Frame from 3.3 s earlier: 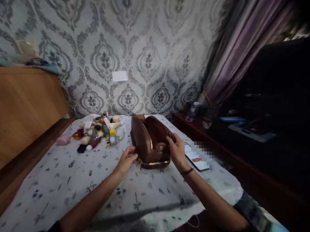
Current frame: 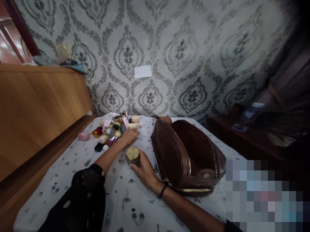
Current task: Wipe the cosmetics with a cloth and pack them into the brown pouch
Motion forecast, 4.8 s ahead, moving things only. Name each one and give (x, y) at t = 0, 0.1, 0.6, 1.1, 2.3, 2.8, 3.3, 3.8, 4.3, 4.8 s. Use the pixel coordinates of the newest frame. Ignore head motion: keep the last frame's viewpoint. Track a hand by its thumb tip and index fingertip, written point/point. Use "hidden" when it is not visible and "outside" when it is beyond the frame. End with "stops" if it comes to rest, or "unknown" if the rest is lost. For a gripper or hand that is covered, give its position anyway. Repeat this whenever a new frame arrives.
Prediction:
frosted jar with gold lid: (133, 157) (133, 157) (133, 155) (136, 159) (135, 152) (139, 151) (136, 158) (132, 157) (138, 152) (140, 152)
white cloth: (137, 134) (137, 133) (122, 129) (134, 151) (126, 146) (128, 152) (130, 152) (122, 149) (127, 150) (129, 152)
left hand: (141, 138)/(141, 134) (141, 134)/(140, 130) (123, 126)/(124, 129) (137, 152)/(136, 150) (127, 146)/(128, 147) (131, 154)/(132, 149) (133, 153)/(133, 151) (125, 144)/(127, 151) (128, 147)/(129, 148) (131, 152)/(127, 154)
right hand: (132, 165)/(134, 148) (132, 165)/(134, 148) (128, 162)/(132, 150) (129, 162)/(137, 144) (131, 158)/(138, 150) (133, 156)/(140, 150) (133, 162)/(133, 155) (129, 164)/(133, 151) (133, 156)/(140, 147) (134, 156)/(141, 142)

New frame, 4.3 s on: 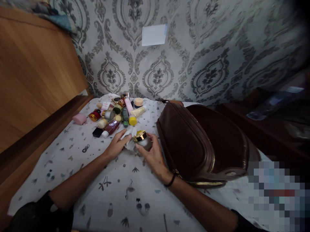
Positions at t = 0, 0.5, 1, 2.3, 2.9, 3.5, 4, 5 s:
frosted jar with gold lid: (142, 140) (145, 139) (144, 141) (136, 144) (135, 147) (136, 146) (139, 145) (135, 147)
white cloth: (130, 137) (134, 140) (135, 141) (129, 136) (127, 143) (125, 145) (126, 145) (123, 145)
left hand: (132, 134)/(132, 134) (136, 141)/(131, 142) (136, 143)/(139, 138) (128, 138)/(135, 132) (130, 143)/(135, 140) (127, 146)/(133, 143) (125, 149)/(132, 148) (123, 147)/(128, 146)
right hand: (137, 144)/(145, 134) (138, 144)/(146, 129) (135, 146)/(141, 135) (137, 143)/(139, 140) (137, 149)/(138, 136) (140, 148)/(139, 135) (143, 146)/(144, 137) (138, 152)/(139, 136)

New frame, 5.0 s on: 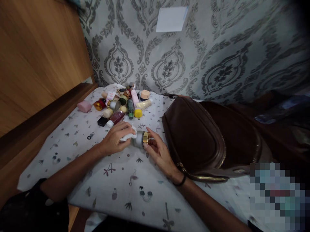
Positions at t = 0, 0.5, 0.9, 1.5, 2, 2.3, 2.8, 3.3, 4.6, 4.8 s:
white cloth: (129, 135) (135, 139) (131, 135) (137, 139) (134, 137) (135, 138) (135, 137) (132, 134) (136, 137) (133, 136)
left hand: (129, 137)/(135, 137) (135, 144)/(142, 140) (131, 137)/(137, 135) (136, 144)/(143, 137) (135, 141)/(141, 134) (135, 141)/(141, 134) (135, 142)/(142, 135) (132, 136)/(138, 130) (136, 143)/(143, 134) (134, 138)/(140, 130)
right hand: (144, 143)/(145, 128) (143, 143)/(146, 129) (143, 143)/(148, 130) (144, 143)/(148, 131) (142, 143)/(146, 136) (143, 142)/(147, 140) (143, 146)/(148, 136) (144, 143)/(147, 138) (143, 144)/(147, 141) (143, 145)/(147, 137)

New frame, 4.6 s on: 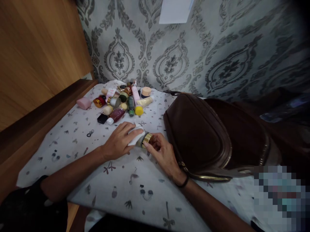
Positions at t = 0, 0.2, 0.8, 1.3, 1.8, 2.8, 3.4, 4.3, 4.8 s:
frosted jar with gold lid: (145, 140) (144, 140) (145, 138) (146, 137) (146, 136) (147, 137) (149, 136) (152, 134) (154, 134)
white cloth: (137, 135) (134, 133) (136, 135) (135, 134) (133, 133) (138, 138) (137, 136) (141, 137) (144, 139)
left hand: (137, 141)/(144, 131) (134, 136)/(140, 128) (136, 140)/(143, 131) (135, 140)/(142, 129) (132, 134)/(139, 126) (137, 143)/(146, 133) (136, 141)/(144, 131) (137, 144)/(148, 141) (140, 149)/(153, 142)
right hand: (144, 142)/(147, 140) (143, 144)/(148, 135) (144, 143)/(150, 134) (145, 144)/(149, 131) (144, 145)/(150, 131) (144, 144)/(150, 131) (146, 142)/(152, 127) (157, 132)/(154, 136) (158, 131)/(154, 136)

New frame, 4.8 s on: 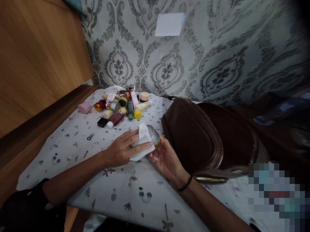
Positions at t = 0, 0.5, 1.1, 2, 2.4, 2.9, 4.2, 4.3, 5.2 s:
frosted jar with gold lid: (152, 137) (151, 138) (145, 138) (143, 144) (143, 141) (144, 141) (142, 146) (142, 147) (185, 164)
white cloth: (142, 142) (144, 143) (133, 133) (132, 143) (132, 145) (129, 137) (132, 151) (133, 153) (132, 161)
left hand: (139, 151)/(151, 144) (146, 163)/(150, 135) (139, 139)/(142, 135) (132, 124)/(139, 141) (133, 137)/(133, 134) (132, 139)/(135, 136) (140, 152)/(145, 136) (139, 153)/(146, 138) (143, 152)/(141, 147)
right hand: (156, 134)/(152, 139) (155, 135)/(149, 140) (149, 143)/(149, 134) (142, 152)/(144, 136) (143, 150)/(147, 134) (146, 147)/(150, 135) (141, 157)/(148, 135) (141, 160)/(149, 133) (171, 177)/(185, 142)

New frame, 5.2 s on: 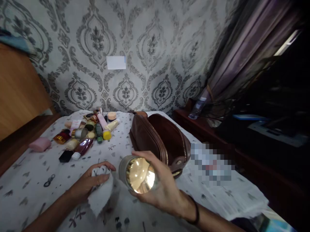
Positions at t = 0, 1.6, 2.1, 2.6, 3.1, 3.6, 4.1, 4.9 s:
white cloth: (101, 190) (105, 192) (104, 194) (102, 195) (103, 181) (91, 118) (92, 131) (97, 169)
dark red cosmetic compact: (96, 113) (96, 113) (96, 113) (96, 113) (96, 113) (96, 113) (97, 112) (109, 169)
left hand: (110, 175)/(111, 170) (112, 179)/(115, 175) (112, 182)/(116, 176) (111, 181)/(115, 176) (109, 164)/(110, 162) (97, 116)/(94, 114) (98, 118)/(95, 115) (108, 176)/(111, 163)

